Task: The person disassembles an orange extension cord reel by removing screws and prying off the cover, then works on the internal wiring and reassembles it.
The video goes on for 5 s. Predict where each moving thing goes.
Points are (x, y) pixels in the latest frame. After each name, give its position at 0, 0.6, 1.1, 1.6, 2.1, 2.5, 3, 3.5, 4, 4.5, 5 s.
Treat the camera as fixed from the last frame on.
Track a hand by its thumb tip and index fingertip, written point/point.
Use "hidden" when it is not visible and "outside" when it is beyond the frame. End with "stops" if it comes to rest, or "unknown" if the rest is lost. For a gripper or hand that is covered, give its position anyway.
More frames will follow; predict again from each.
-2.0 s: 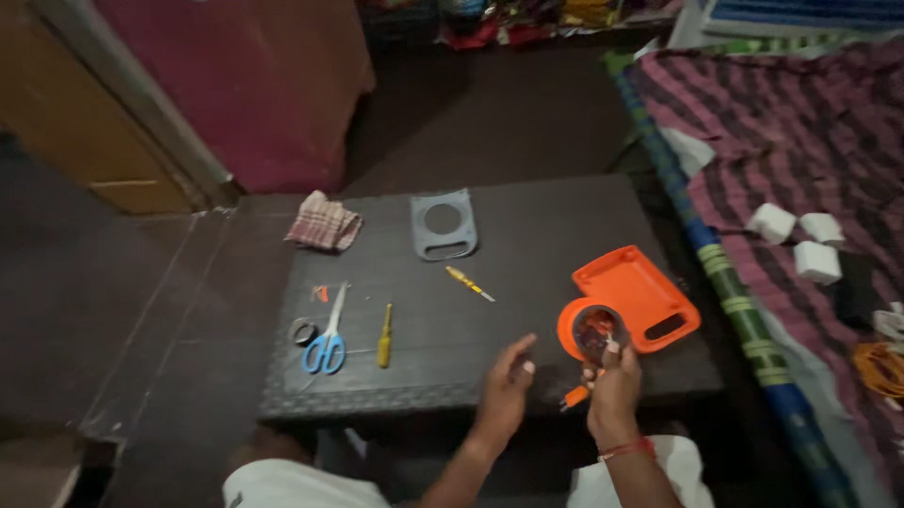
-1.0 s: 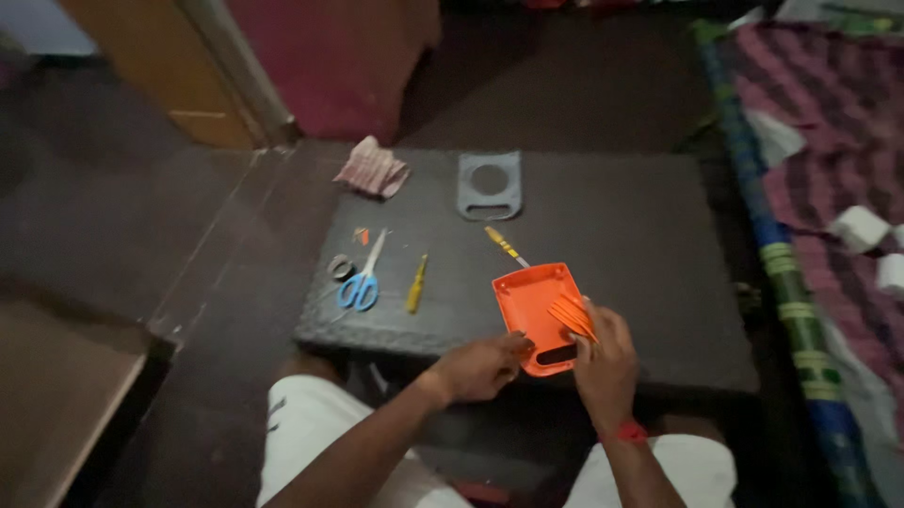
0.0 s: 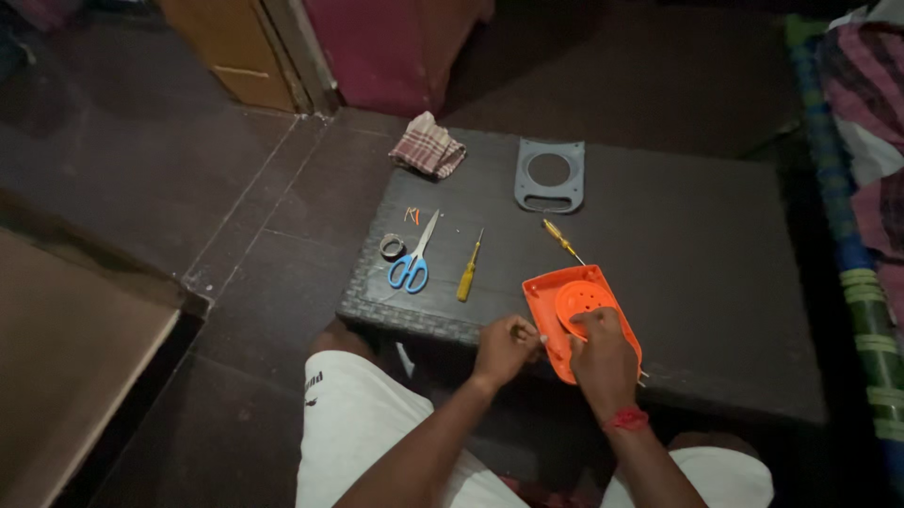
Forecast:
orange plastic reel casing: (579, 322) (579, 322) (579, 322) (579, 322) (579, 322) (579, 322) (579, 322) (579, 322) (579, 322) (577, 319) (568, 289)
grey plastic reel cover: (549, 175) (549, 175) (549, 175) (549, 175) (560, 184) (603, 211) (599, 205) (599, 205) (622, 201) (618, 290) (603, 352)
amber tester screwdriver: (562, 240) (562, 240) (562, 240) (562, 240) (562, 240) (562, 240) (550, 218) (501, 249) (491, 243) stops
left hand: (544, 336)/(534, 336) (523, 313)/(529, 324) (511, 299)/(516, 292) (507, 308)/(521, 292) (530, 317)/(534, 286) (537, 333)/(541, 296) (523, 313)/(527, 287) (505, 283)/(498, 266) (503, 290)/(504, 277) (549, 323)/(548, 295) (558, 368)/(541, 336)
right hand: (572, 340)/(578, 320) (544, 336)/(552, 286) (586, 322)/(583, 291) (579, 250)/(570, 231) (589, 222)/(593, 213) (633, 247)/(649, 242) (557, 237)/(560, 227) (503, 245)/(507, 237) (622, 237)/(630, 232) (675, 304)/(677, 289) (650, 342)/(648, 331)

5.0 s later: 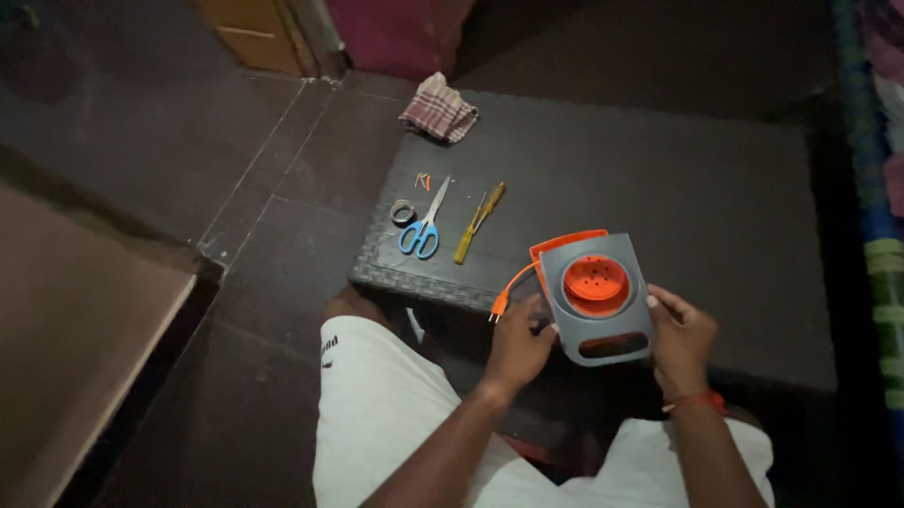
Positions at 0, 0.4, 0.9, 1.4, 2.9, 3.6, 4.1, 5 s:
orange plastic reel casing: (565, 243) (588, 247) (597, 339) (578, 276) (576, 339) (579, 306) (577, 330) (579, 326)
grey plastic reel cover: (596, 299) (599, 308) (611, 283) (643, 290) (580, 291) stops
left hand: (555, 325)/(540, 293) (561, 324)/(548, 287) (575, 313)/(565, 267) (586, 316)/(585, 298) (552, 293)/(543, 281) (556, 292)/(544, 264) (553, 289)/(542, 259) (572, 308)/(537, 262)
right hand: (649, 299)/(649, 288) (637, 318)/(639, 308) (623, 309)/(648, 295) (670, 304)/(674, 299) (613, 299)/(630, 291) (612, 306)/(631, 295) (609, 300)/(629, 287) (600, 281)/(614, 287)

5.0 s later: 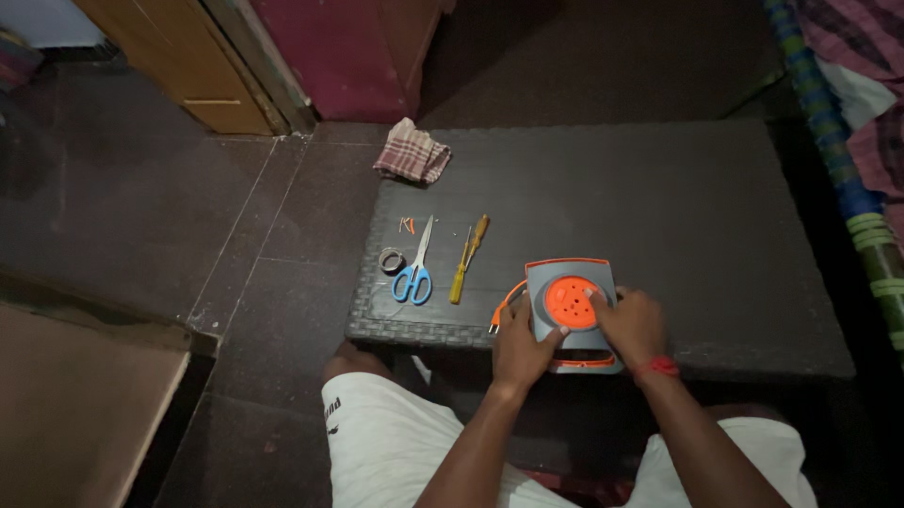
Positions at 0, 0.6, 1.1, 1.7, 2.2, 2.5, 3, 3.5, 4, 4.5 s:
orange plastic reel casing: (576, 353) (574, 358) (571, 337) (570, 339) (573, 343) (575, 343) (575, 336) (584, 338) (576, 345) (580, 292)
grey plastic reel cover: (573, 313) (570, 309) (569, 309) (569, 309) (572, 312) (573, 313) (575, 310) (577, 312) (571, 316) (577, 292)
left hand: (567, 331)/(525, 289) (544, 316)/(530, 287) (541, 313)/(523, 285) (544, 316)/(520, 286) (551, 319)/(524, 286) (550, 322)/(524, 288) (550, 321)/(537, 292) (536, 309)/(532, 300) (523, 294)/(545, 283) (525, 277)/(550, 265)
right hand: (590, 298)/(606, 301) (593, 302)/(615, 278) (592, 298)/(611, 276) (593, 302)/(613, 277) (589, 305)/(616, 279) (587, 301)/(615, 287) (605, 292)/(606, 288) (609, 287)/(592, 284) (611, 284)/(587, 286) (620, 310)/(608, 283)

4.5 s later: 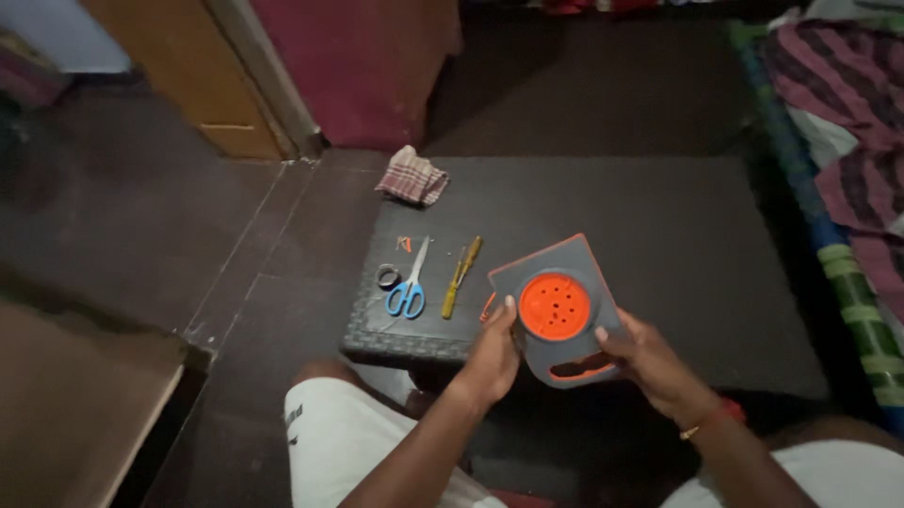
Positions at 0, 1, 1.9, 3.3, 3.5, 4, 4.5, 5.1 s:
orange plastic reel casing: (559, 313) (565, 331) (563, 336) (558, 314) (569, 312) stops
left hand: (508, 297)/(533, 288) (533, 322)/(525, 307) (527, 315)/(516, 273) (473, 293)/(459, 276) (437, 294)/(434, 279) (445, 296)/(435, 289) (451, 295)/(444, 287) (456, 296)/(444, 287)
right hand: (595, 330)/(587, 306) (593, 345)/(598, 340) (585, 345)/(595, 343) (553, 310)/(550, 287) (496, 302)/(490, 286) (443, 263)/(449, 246) (441, 261)/(441, 253) (454, 251)/(451, 248)

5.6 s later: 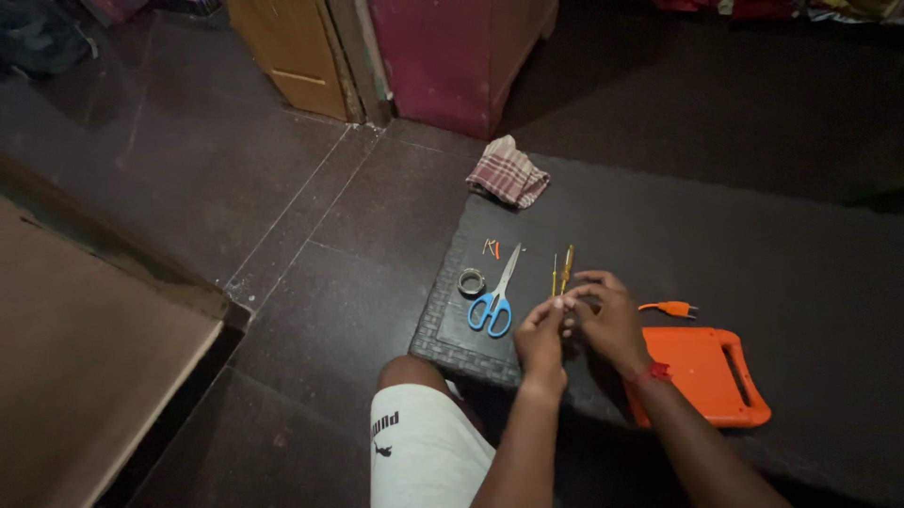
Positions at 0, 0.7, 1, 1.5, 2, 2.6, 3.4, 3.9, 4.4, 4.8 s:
orange plastic reel casing: (698, 375) (698, 375) (698, 375) (698, 375) (698, 375) (698, 375) (698, 375) (698, 375) (698, 375) (702, 405)
amber tester screwdriver: (566, 268) (570, 266) (598, 255) (760, 359) (764, 460) (780, 435) (797, 349) (812, 354) (804, 371) (786, 386)
left hand: (558, 303)/(564, 300) (589, 323)/(588, 324) (598, 333)/(592, 335) (606, 376)/(604, 376) (618, 400)/(618, 401) (625, 388)/(624, 388) (732, 349)/(730, 343) (764, 338)/(768, 336) (764, 352)/(767, 360) (755, 364)/(757, 362)
right hand: (571, 299)/(569, 294) (565, 268)/(579, 268) (593, 262)/(599, 266) (760, 375)/(761, 378) (763, 485)/(768, 472) (747, 456)/(767, 436) (767, 348)/(754, 339) (775, 348)/(770, 341) (776, 362)/(772, 352) (765, 388)/(773, 386)

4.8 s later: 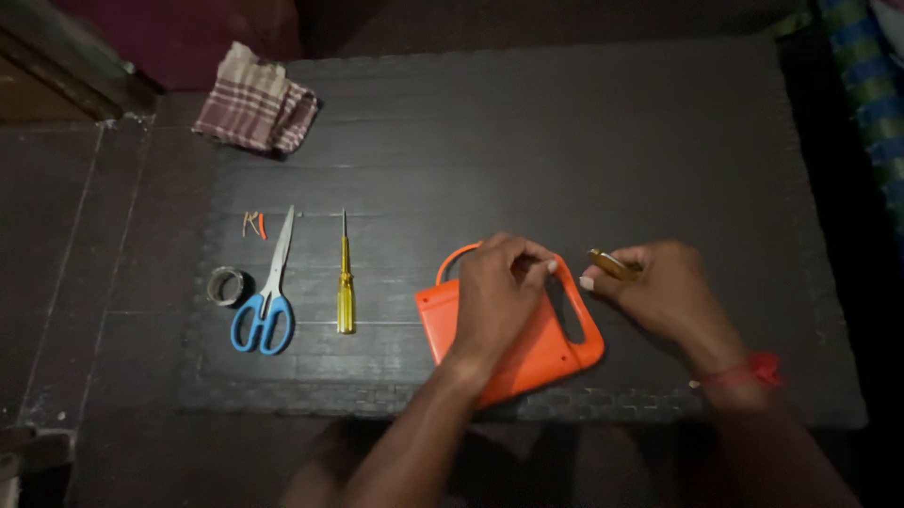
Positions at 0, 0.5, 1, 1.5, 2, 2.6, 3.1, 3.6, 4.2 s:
orange plastic reel casing: (520, 332) (484, 311) (480, 322) (480, 323) (483, 325) (485, 321) (486, 322) (488, 319) (477, 314)
amber tester screwdriver: (612, 265) (596, 280) (585, 295) (579, 302) (580, 297) (566, 301) (556, 305) (561, 308) (595, 263)
left hand: (549, 261)/(550, 257) (547, 282)/(517, 236) (534, 282)/(540, 258) (535, 283)/(536, 258) (541, 287)/(537, 260) (472, 211)/(491, 204) (426, 207)/(462, 206) (433, 203)/(469, 208) (535, 246)/(543, 248)
right hand: (586, 279)/(601, 271) (576, 295)/(588, 280) (566, 313)/(581, 297) (562, 321)/(579, 303) (562, 317)/(576, 309) (550, 323)/(554, 304) (549, 327)/(553, 307) (555, 330)/(560, 309) (572, 274)/(575, 274)

